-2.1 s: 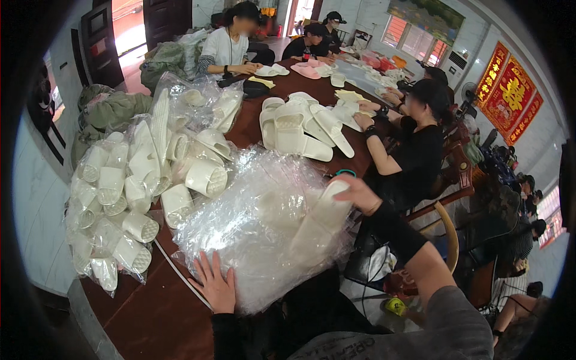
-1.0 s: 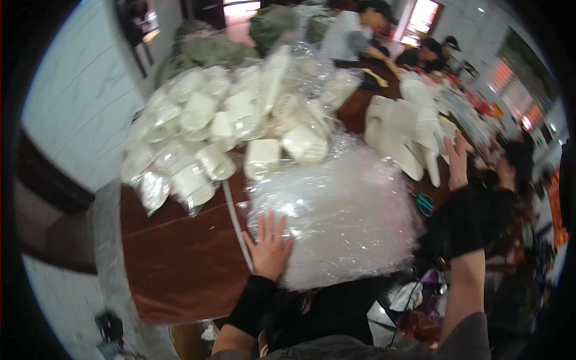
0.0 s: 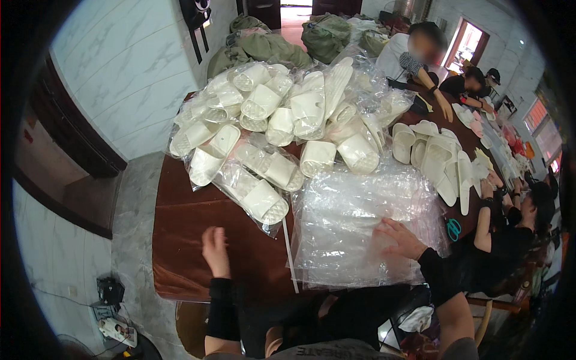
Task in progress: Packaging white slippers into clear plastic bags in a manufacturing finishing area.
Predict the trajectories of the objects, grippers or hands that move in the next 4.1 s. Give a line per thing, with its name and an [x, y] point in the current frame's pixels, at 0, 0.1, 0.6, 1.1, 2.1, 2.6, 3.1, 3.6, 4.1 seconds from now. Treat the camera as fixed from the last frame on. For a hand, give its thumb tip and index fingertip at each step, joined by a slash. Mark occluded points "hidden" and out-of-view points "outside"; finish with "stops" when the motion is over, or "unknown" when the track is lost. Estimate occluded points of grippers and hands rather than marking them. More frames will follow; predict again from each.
pair of white slippers: [259, 180] [259, 180] [257, 188] [347, 236] [347, 236] [347, 236] [347, 236] [345, 237] [374, 221]
clear plastic bag: [257, 184] [257, 184] [251, 176] [351, 236] [351, 236] [351, 236] [351, 236] [347, 237] [375, 223]
left hand: [218, 229]/[215, 226] [249, 224]/[237, 218] [213, 175]/[218, 163] [297, 181]/[295, 164] [313, 245]/[307, 222] [320, 243]/[312, 222] [312, 241]/[309, 221] [318, 245]/[310, 222] [321, 248]/[316, 225]
right hand: [384, 253]/[378, 229] [384, 252]/[379, 228] [380, 251]/[373, 228] [401, 239]/[397, 225] [424, 221]/[425, 215] [398, 235]/[404, 226] [424, 219]/[422, 217] [383, 232]/[384, 226] [405, 221]/[404, 211]

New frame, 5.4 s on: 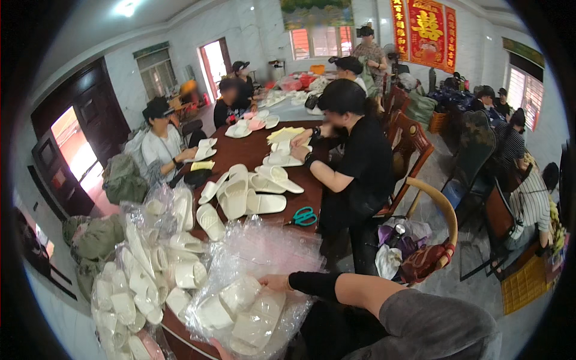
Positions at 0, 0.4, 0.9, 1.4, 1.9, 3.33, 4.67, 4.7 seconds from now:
pair of white slippers: [245, 310] [256, 299] [258, 296] [261, 305] [265, 294] [230, 199] stops
clear plastic bag: [245, 310] [256, 304] [258, 303] [261, 310] [268, 306] [271, 308] [257, 310] [257, 310]
left hand: [230, 333]/[241, 329] [236, 330]/[235, 329] [236, 333]/[237, 333] [241, 329]/[240, 329] [246, 337]/[237, 330] [245, 344]/[241, 338] [234, 331]/[218, 322] [233, 328]/[220, 320]
right hand: [261, 292]/[255, 289] [271, 279]/[266, 274] [278, 269]/[282, 271] [279, 288]/[280, 284] [285, 265]/[293, 263] [278, 262]/[255, 249] [281, 307]/[263, 298] [281, 305]/[264, 296]

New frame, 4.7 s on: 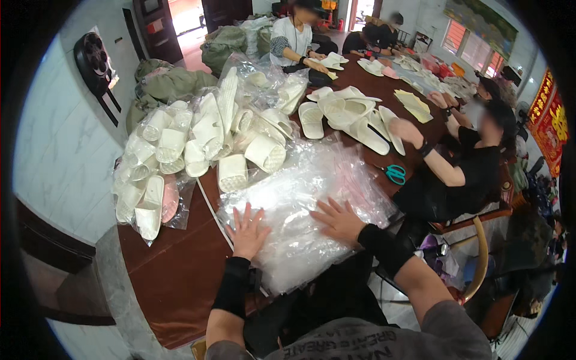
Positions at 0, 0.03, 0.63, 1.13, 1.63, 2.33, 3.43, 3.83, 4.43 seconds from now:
pair of white slippers: [250, 160] [250, 160] [252, 145] [305, 182] [324, 215] [352, 194] [298, 207] stops
clear plastic bag: [250, 158] [250, 158] [252, 143] [303, 177] [322, 208] [349, 191] [298, 207] stops
left hand: [262, 226]/[255, 209] [263, 223]/[256, 208] [233, 148]/[229, 146] [251, 184]/[259, 180] [275, 242]/[264, 225] [279, 242]/[264, 223] [266, 245]/[266, 230] stops

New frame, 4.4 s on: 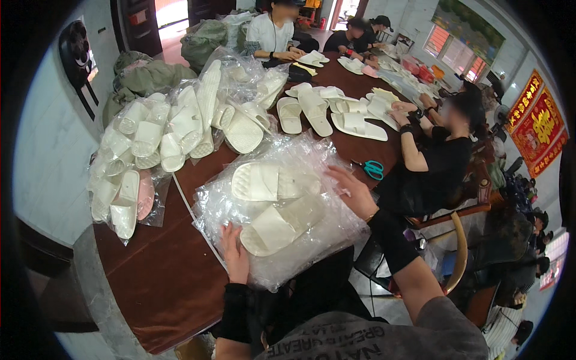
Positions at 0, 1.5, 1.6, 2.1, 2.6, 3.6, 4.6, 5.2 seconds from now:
stack of clear plastic bags: [281, 209] [281, 209] [281, 209] [281, 209] [281, 209] [291, 222] [498, 235] [507, 227]
pair of white slippers: [276, 204] [282, 208] [292, 206] [297, 210] [315, 106] [306, 117] stops
clear plastic bag: [276, 204] [274, 211] [277, 210] [269, 216] [280, 209] hidden hidden hidden
left hand: [241, 245]/[241, 229] [240, 245]/[237, 228] [239, 243]/[231, 224] [214, 238]/[217, 242] [221, 239]/[203, 232] [230, 237]/[224, 232] [482, 189]/[481, 184] [452, 147]/[448, 140]
right hand: [339, 192]/[335, 185] [315, 201]/[312, 188] [325, 197]/[321, 187] [338, 196]/[331, 184] [360, 116]/[354, 119] [330, 195]/[328, 196] [528, 227]/[516, 228] [522, 220]/[509, 220]

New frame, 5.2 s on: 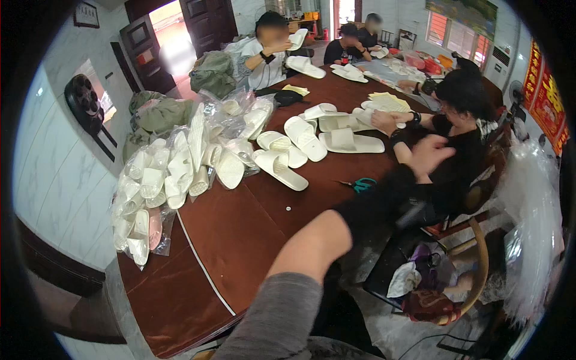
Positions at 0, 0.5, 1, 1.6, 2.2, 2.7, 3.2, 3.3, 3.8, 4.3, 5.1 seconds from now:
stack of clear plastic bags: [531, 229] [537, 172] hidden hidden hidden hidden hidden hidden hidden hidden hidden
pair of white slippers: [231, 163] [228, 168] [234, 235] [247, 269] [253, 248] [279, 228] [329, 93] [314, 100] [287, 127] stops
clear plastic bag: [231, 161] [229, 166] [235, 228] [236, 266] [219, 261] [230, 264] [218, 279] stops
pair of white slippers: [179, 175] [179, 175] [179, 175] [179, 175] [179, 175] [179, 175] [179, 175] [179, 175] [178, 180] [211, 199] [209, 242]
clear plastic bag: [179, 174] [179, 174] [179, 174] [179, 174] [179, 174] [179, 174] [179, 174] [179, 174] [179, 179] [209, 197] [213, 251]
left hand: [443, 150]/[440, 142] [241, 183]/[242, 161] [189, 248]/[185, 239] [193, 277]/[191, 270] [214, 303]/[211, 293] [220, 299]/[206, 283] [222, 298]/[205, 282] [221, 300]/[204, 284] [227, 303]/[208, 288] [220, 294]/[203, 282] [204, 284]/[199, 275]
right hand: [548, 217]/[534, 219] [531, 278]/[526, 270] [448, 253]/[443, 251] [288, 230]/[286, 228] [287, 227]/[291, 229] [310, 191]/[312, 191] [360, 75]/[368, 73] [335, 88]/[343, 83] [204, 188]/[198, 181] [199, 146]/[201, 143] [244, 236]/[246, 237]

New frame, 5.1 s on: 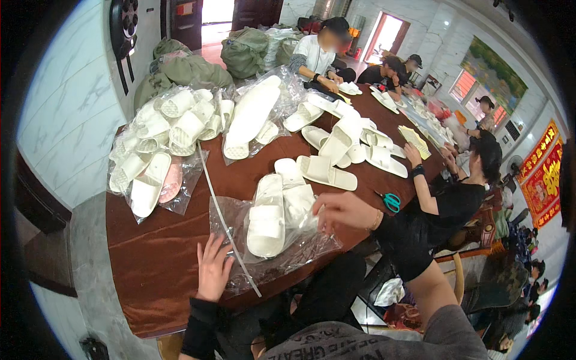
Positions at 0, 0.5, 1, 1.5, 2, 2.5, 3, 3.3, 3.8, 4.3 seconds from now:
pair of white slippers: [281, 209] [283, 212] [279, 219] [275, 229] [273, 234] [276, 236] [279, 227] [290, 216] [287, 227] [344, 190]
clear plastic bag: [281, 220] [282, 222] [274, 222] [259, 228] [257, 230] [257, 231] [262, 226] [270, 222] [273, 227] [270, 223]
left hand: [230, 257]/[227, 245] [231, 243]/[220, 225] [230, 242]/[218, 225] [229, 240]/[215, 222] [227, 245]/[214, 225] [230, 241]/[216, 219] [192, 230]/[197, 225] [216, 265]/[214, 254] [236, 252]/[235, 236] [238, 250]/[237, 233]
right hand: [323, 211]/[320, 213] [288, 194]/[285, 184] [301, 193]/[303, 192] [314, 218]/[313, 213] [297, 219]/[306, 215] [303, 216]/[314, 213] [309, 209]/[318, 206] [318, 201]/[327, 194] [321, 215]/[329, 208] [364, 159]/[367, 151]

